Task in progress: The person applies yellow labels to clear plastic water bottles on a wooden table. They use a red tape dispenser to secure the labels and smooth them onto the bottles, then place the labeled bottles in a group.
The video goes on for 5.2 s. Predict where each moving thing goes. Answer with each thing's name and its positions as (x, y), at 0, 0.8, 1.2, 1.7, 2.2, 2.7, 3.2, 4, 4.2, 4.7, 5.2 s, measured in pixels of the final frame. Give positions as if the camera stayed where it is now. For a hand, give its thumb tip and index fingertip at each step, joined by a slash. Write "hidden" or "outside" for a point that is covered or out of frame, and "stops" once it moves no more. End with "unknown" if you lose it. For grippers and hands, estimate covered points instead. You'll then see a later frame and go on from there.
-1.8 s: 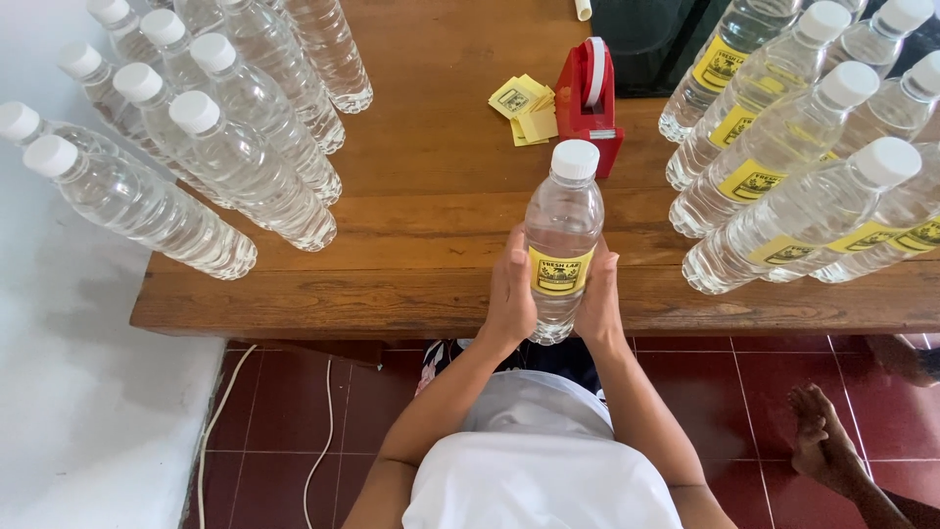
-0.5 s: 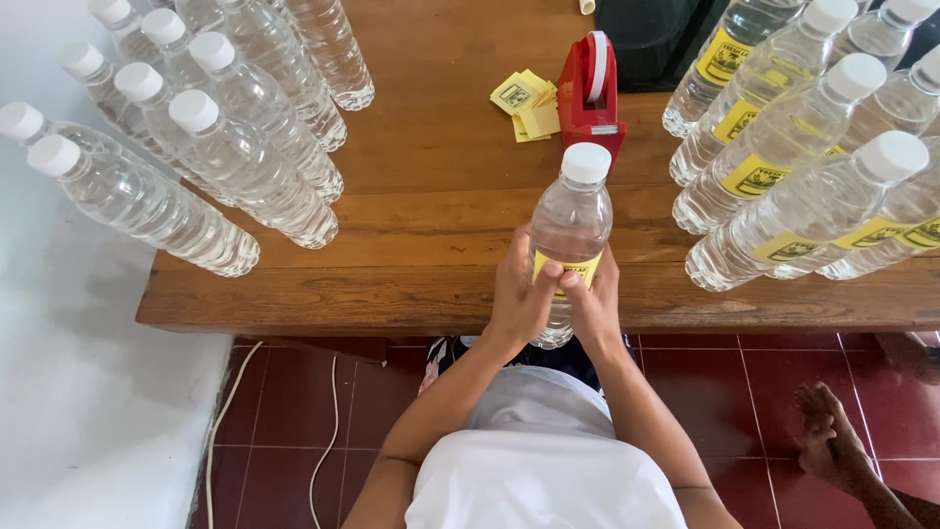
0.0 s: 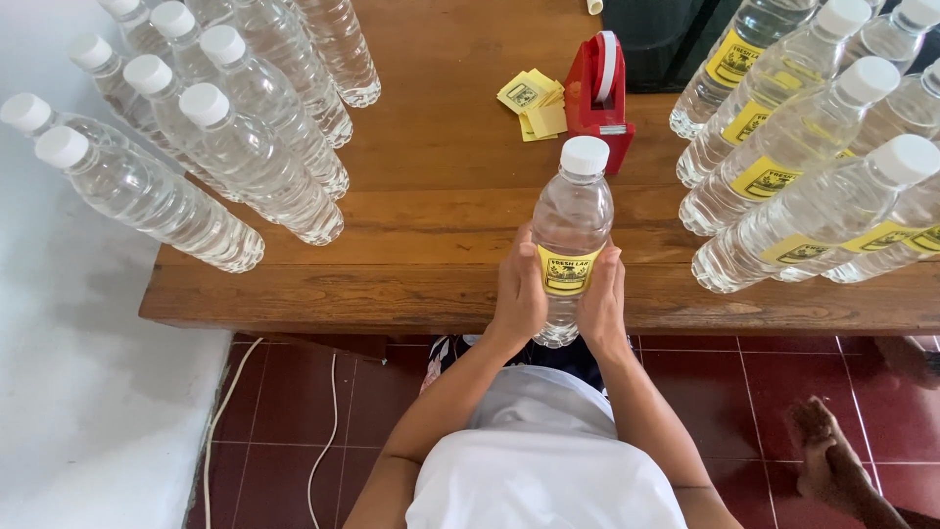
left hand: (524, 246)/(571, 219) (527, 258)/(548, 212) (552, 272)/(552, 208) (530, 270)/(536, 211) (566, 284)/(532, 218) (532, 267)/(537, 209) (559, 266)/(556, 215) (575, 265)/(561, 221) (566, 262)/(562, 225) (517, 242)/(567, 228) (565, 279)/(560, 220)
right hand: (595, 254)/(571, 212) (599, 244)/(579, 206) (573, 269)/(567, 215) (609, 258)/(577, 209) (559, 280)/(564, 220) (606, 252)/(576, 203) (593, 266)/(588, 208) (577, 267)/(582, 207) (591, 259)/(583, 208) (607, 251)/(586, 210) (586, 274)/(588, 217)

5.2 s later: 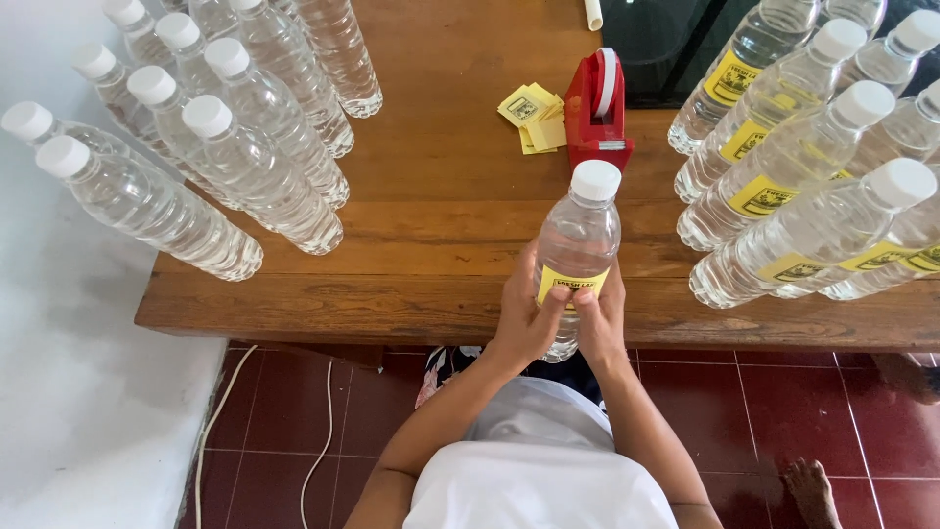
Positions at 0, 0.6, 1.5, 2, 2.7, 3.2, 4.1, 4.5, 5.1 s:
left hand: (565, 294)/(560, 235) (523, 267)/(558, 224) (525, 276)/(544, 221) (548, 286)/(546, 231) (553, 283)/(558, 235) (526, 272)/(550, 220) (571, 265)/(567, 233) (524, 257)/(569, 235) (562, 293)/(553, 230)
right hand: (585, 288)/(588, 231) (621, 265)/(588, 228) (624, 271)/(574, 225) (580, 285)/(568, 240) (593, 280)/(574, 227) (581, 274)/(578, 219) (583, 270)/(574, 235) (595, 261)/(571, 228) (576, 284)/(581, 229)

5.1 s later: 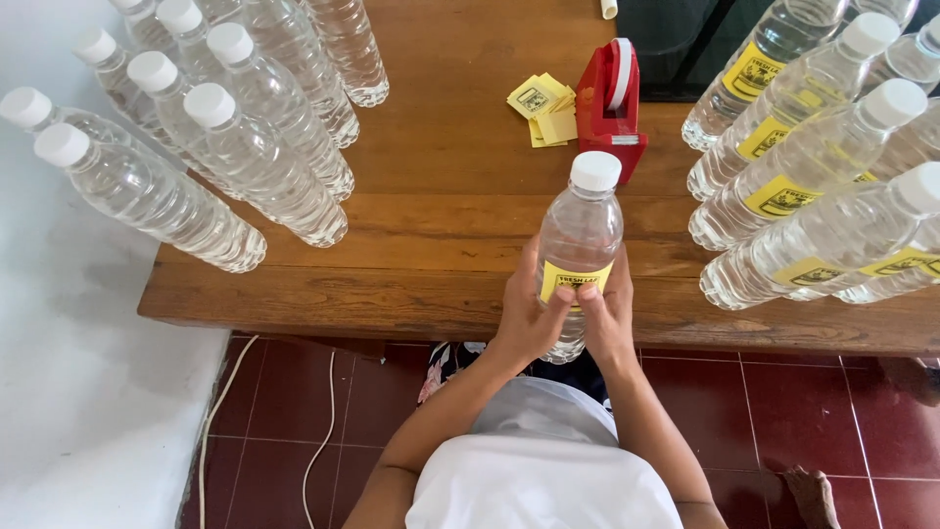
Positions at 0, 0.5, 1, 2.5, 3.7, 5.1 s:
left hand: (569, 295)/(561, 229) (549, 280)/(550, 230) (554, 290)/(546, 229) (572, 275)/(560, 225) (562, 294)/(555, 231) (536, 286)/(549, 228)
right hand: (584, 285)/(590, 228) (630, 267)/(568, 234) (601, 287)/(584, 244) (587, 283)/(576, 220) (592, 287)/(584, 231) (622, 271)/(585, 230)

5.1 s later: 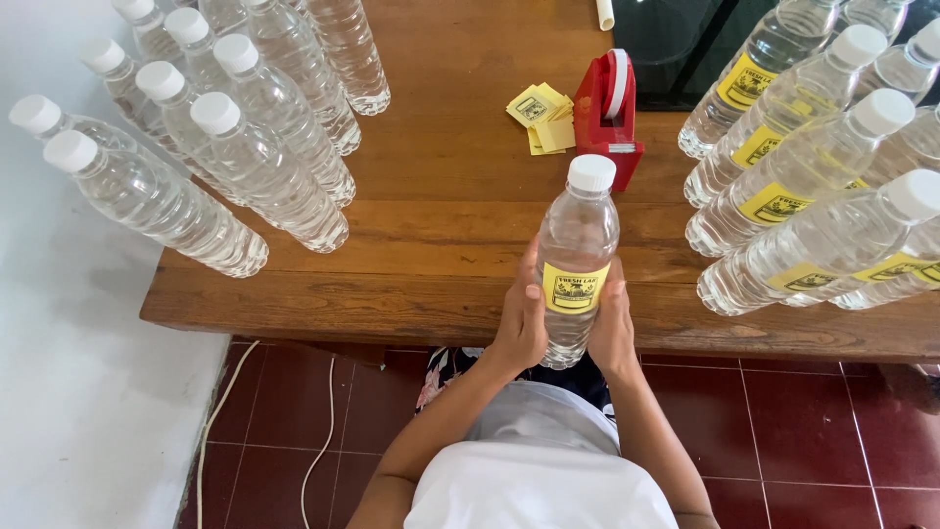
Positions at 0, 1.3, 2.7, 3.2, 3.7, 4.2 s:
left hand: (534, 289)/(547, 232) (578, 301)/(564, 252) (545, 290)/(549, 231) (565, 304)/(534, 229) (536, 287)/(543, 225) (574, 292)/(564, 239)
right hand: (618, 274)/(582, 235) (577, 297)/(573, 240) (616, 280)/(586, 239) (561, 304)/(585, 234) (611, 279)/(583, 232) (579, 294)/(584, 234)

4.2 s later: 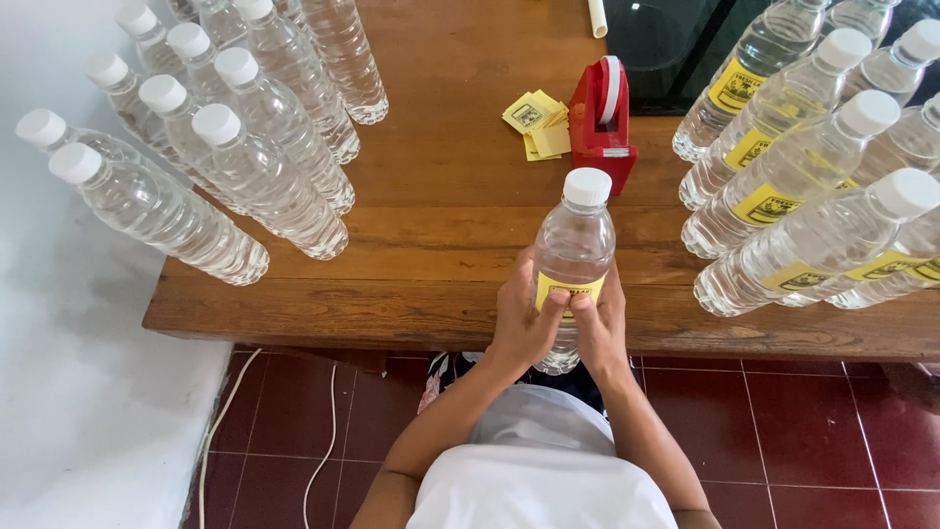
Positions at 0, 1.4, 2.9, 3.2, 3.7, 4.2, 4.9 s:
left hand: (569, 294)/(558, 242) (521, 272)/(573, 247) (555, 303)/(526, 238) (534, 291)/(536, 235) (565, 298)/(553, 240) (536, 285)/(544, 230) (567, 292)/(554, 247)
right hand: (574, 296)/(579, 237) (606, 276)/(568, 237) (575, 292)/(576, 245) (601, 277)/(574, 237) (583, 289)/(571, 240) (588, 282)/(572, 234) (577, 288)/(568, 242)

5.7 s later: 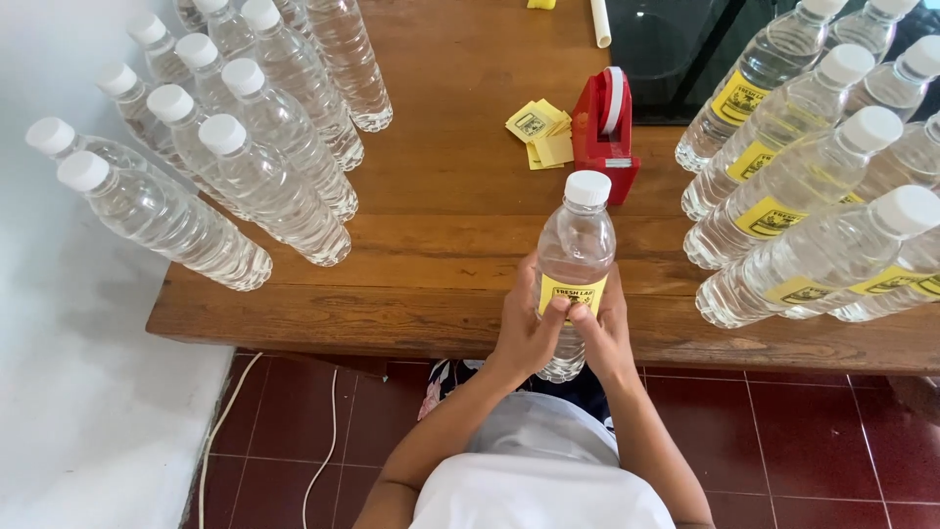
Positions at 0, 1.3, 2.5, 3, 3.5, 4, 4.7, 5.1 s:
left hand: (563, 301)/(557, 249) (533, 293)/(544, 236) (571, 306)/(566, 253) (524, 277)/(566, 263) (561, 308)/(555, 246) (531, 294)/(551, 244) (530, 297)/(540, 241) (556, 306)/(555, 247)
right hand: (569, 304)/(576, 252) (602, 289)/(579, 240) (567, 302)/(588, 240) (615, 276)/(589, 243) (577, 304)/(581, 249) (607, 271)/(569, 230) (604, 284)/(576, 243) (598, 289)/(572, 244)

